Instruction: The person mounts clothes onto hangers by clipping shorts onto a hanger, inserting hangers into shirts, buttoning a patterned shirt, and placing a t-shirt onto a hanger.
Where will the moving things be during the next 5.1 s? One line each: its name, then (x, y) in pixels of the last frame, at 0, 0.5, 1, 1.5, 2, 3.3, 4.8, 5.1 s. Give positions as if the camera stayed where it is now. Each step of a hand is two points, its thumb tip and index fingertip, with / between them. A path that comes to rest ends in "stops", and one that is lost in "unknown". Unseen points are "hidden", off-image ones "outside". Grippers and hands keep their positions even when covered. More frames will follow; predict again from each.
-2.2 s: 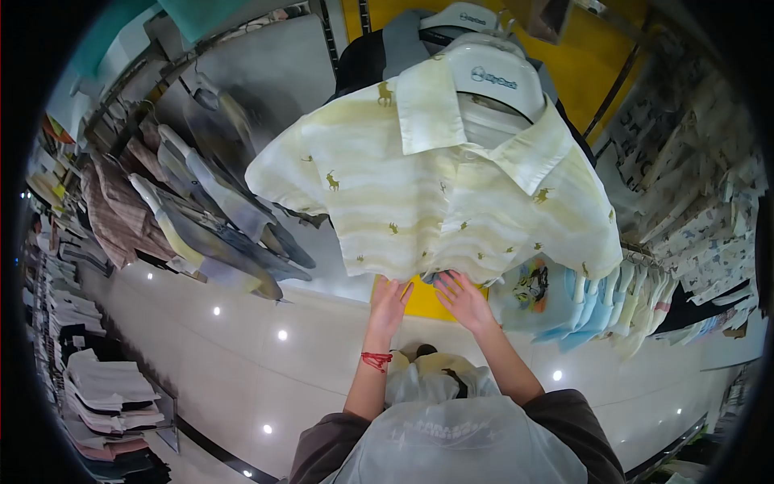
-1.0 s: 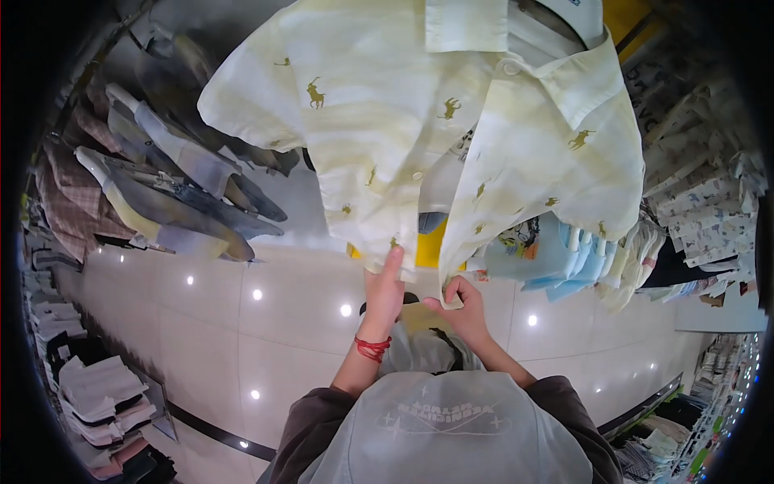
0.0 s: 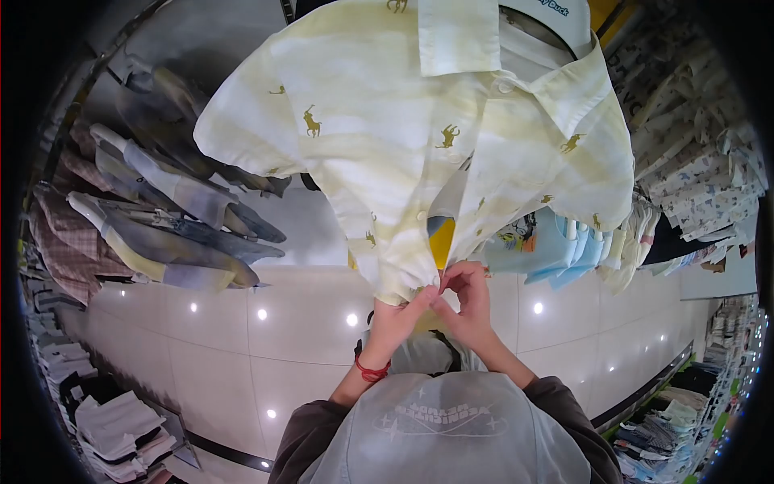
pale yellow patterned shirt: (423, 145) (419, 157) (421, 205) (427, 197) (425, 200) (445, 187) (520, 123) (504, 112)
left hand: (430, 287)/(427, 267) (428, 286)/(422, 267) (428, 291)/(421, 273) (432, 286)/(425, 266) (431, 287)/(423, 269) (430, 279)/(423, 264) (427, 254)/(421, 253) (419, 258)/(411, 247)
right hand: (430, 294)/(447, 276) (442, 278)/(448, 271) (439, 292)/(442, 284) (446, 288)/(448, 285) (440, 296)/(445, 288) (443, 289)/(442, 285) (436, 261)/(441, 253) (435, 263)/(437, 253)

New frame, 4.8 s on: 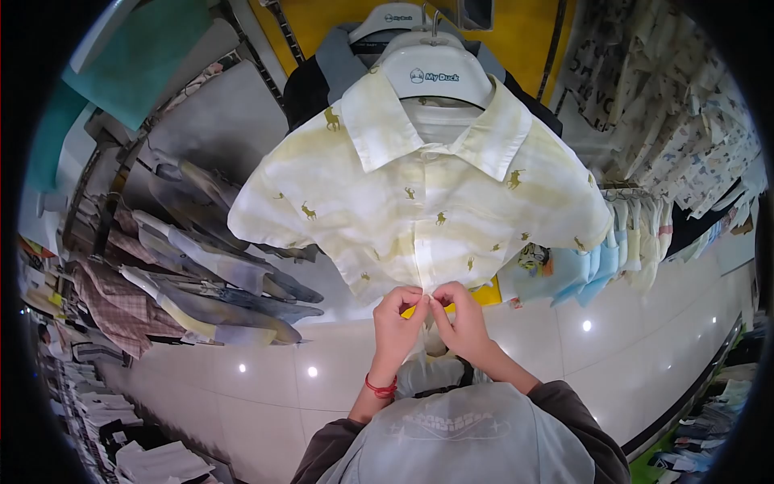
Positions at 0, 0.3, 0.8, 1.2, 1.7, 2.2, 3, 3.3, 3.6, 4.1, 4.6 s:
pale yellow patterned shirt: (423, 200) (411, 193) (421, 190) (432, 193) (441, 193) (436, 199) (439, 198) (459, 206) (468, 210) stops
left hand: (426, 299)/(421, 299) (422, 303)/(414, 294) (364, 262)/(346, 248) (361, 275)/(349, 269) (460, 199)/(441, 182) (432, 177)/(417, 177) (368, 264)/(362, 260) (368, 281)/(372, 281) (446, 322)/(448, 322) (599, 275)/(588, 253) (595, 249)/(582, 226)
right hand: (433, 304)/(437, 296) (433, 306)/(433, 297) (496, 247)/(502, 230) (489, 269)/(493, 255) (510, 229)/(519, 212) (502, 236)/(508, 223) (482, 279)/(487, 279) (496, 296)/(505, 289) (522, 314)/(534, 301) (598, 331)/(599, 325) (601, 324)/(600, 319)

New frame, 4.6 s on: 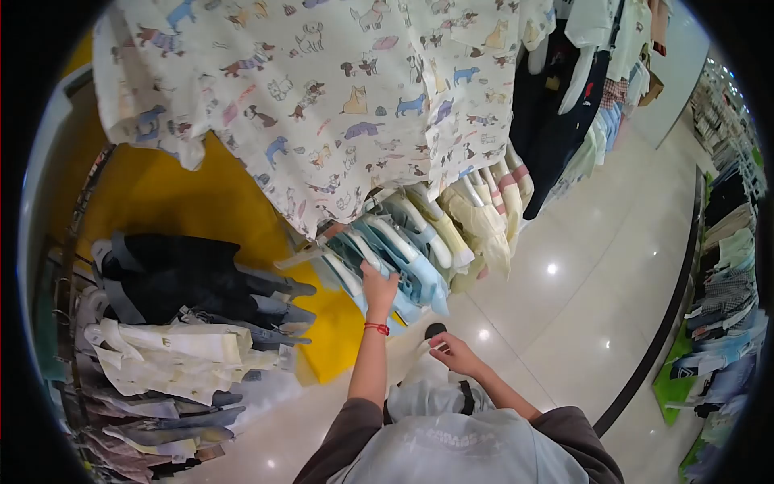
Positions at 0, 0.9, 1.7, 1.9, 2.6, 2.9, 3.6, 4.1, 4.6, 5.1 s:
light blue t-shirt and shorts set on hanger: (417, 272) (412, 276) (418, 287) (430, 284) (442, 274) (435, 266) (440, 260) (483, 265) (486, 262) (495, 313)
left hand: (393, 273)/(364, 258) (383, 290)/(361, 277) (466, 329)/(459, 322) (457, 315)/(467, 310) (498, 302)/(497, 302) (496, 308)/(494, 308) (457, 300)/(436, 290) (452, 280)/(435, 269) (452, 358)/(446, 359) (504, 342)/(487, 316)
right hand: (431, 353)/(432, 345) (431, 303)/(434, 295) (465, 335)/(463, 331) (477, 333)/(471, 332) (449, 283)/(444, 256) (429, 260)/(420, 223) (430, 227)/(423, 206) (516, 244)/(495, 216) (534, 208)/(520, 195) (533, 298)/(506, 302)

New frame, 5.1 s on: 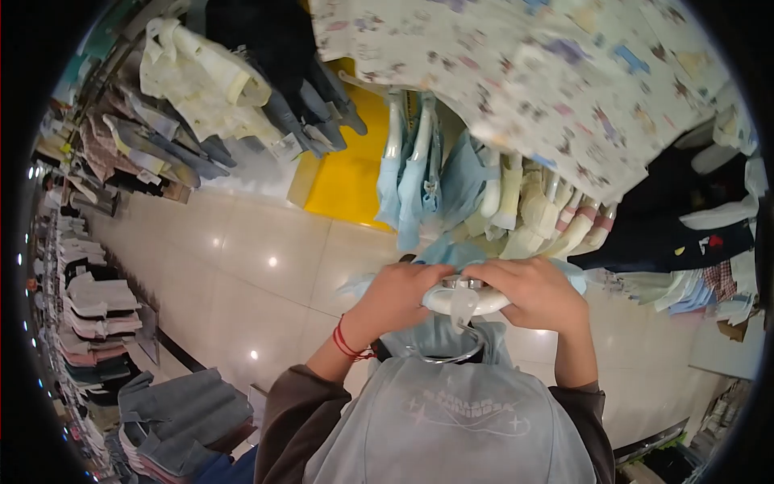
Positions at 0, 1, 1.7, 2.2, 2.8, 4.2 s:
light blue t-shirt and shorts set on hanger: (460, 276) (499, 269) (431, 233) (447, 197) (380, 216) (336, 363)
left hand: (437, 308)/(450, 268) (449, 287)/(440, 259) (356, 258)/(339, 239) (399, 222)/(385, 206) (276, 225)/(263, 205) (242, 362)/(236, 344)
right hand: (500, 302)/(475, 274) (541, 283)/(579, 219) (491, 286)/(497, 285) (435, 253)/(401, 238) (472, 286)/(477, 284) (384, 312)/(389, 274)

